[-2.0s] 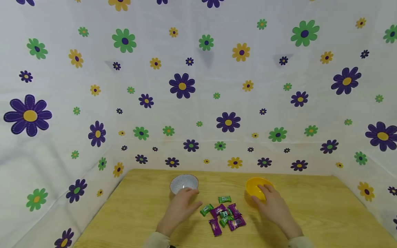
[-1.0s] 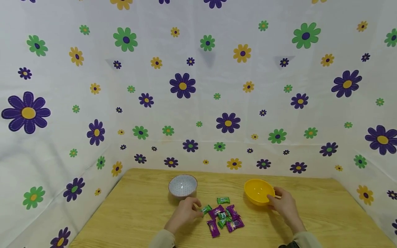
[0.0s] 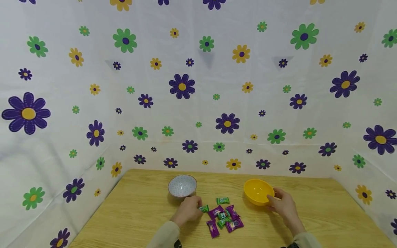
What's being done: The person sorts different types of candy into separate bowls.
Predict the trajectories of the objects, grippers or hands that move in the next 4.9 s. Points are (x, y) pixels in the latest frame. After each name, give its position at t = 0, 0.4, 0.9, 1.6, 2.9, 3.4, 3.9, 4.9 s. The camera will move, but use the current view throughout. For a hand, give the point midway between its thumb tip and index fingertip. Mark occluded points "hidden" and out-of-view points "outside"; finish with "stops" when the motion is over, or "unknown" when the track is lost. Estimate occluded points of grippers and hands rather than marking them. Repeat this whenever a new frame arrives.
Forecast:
green wrapped candy: (204, 209) (204, 207) (208, 201) (218, 193) (250, 190) (252, 191) (252, 193) (259, 197)
left hand: (195, 206) (196, 205) (200, 199) (210, 190) (241, 188) (242, 187) (242, 188) (218, 187)

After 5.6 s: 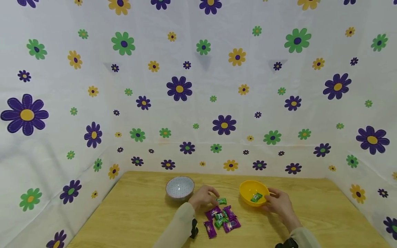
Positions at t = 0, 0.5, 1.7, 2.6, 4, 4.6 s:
green wrapped candy: (221, 201) (221, 201) (220, 197) (231, 188) (247, 189) (246, 188)
left hand: (212, 195) (212, 197) (212, 197) (223, 187) (238, 188) (238, 187)

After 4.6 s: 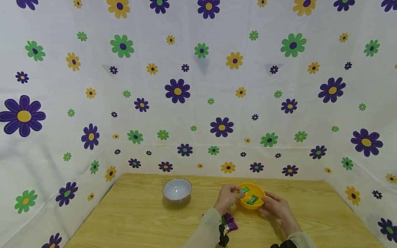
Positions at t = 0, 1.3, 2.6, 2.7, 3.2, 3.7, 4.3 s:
green wrapped candy: (244, 190) (247, 199) stops
left hand: (235, 189) (215, 192) (210, 208) (210, 209) (211, 210) (211, 212) (211, 208)

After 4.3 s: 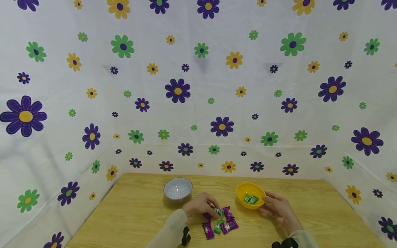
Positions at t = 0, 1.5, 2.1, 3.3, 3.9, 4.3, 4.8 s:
green wrapped candy: (217, 210) (232, 196) (241, 195) (247, 200) stops
left hand: (212, 207) (226, 192) (235, 191) (228, 193) (217, 203) (212, 209) (212, 215)

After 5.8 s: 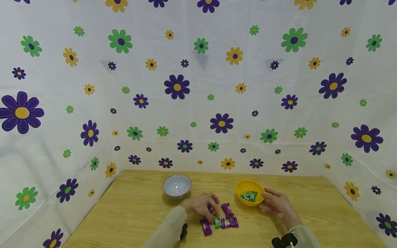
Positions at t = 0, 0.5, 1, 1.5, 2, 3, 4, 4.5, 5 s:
green wrapped candy: (217, 223) (217, 220) (218, 216) (220, 211) (224, 200) (236, 189) (243, 185) (249, 196) (249, 196)
left hand: (209, 213) (209, 212) (210, 208) (212, 204) (216, 195) (228, 185) (234, 181) (230, 181) (224, 181)

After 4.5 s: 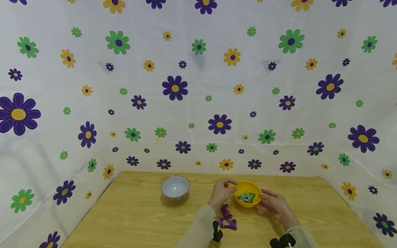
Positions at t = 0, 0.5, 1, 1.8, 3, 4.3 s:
left hand: (229, 182) (222, 182) (216, 183) (200, 182) (160, 175) (160, 182)
right hand: (250, 188) (250, 188) (251, 188) (253, 188) (233, 198) (223, 219)

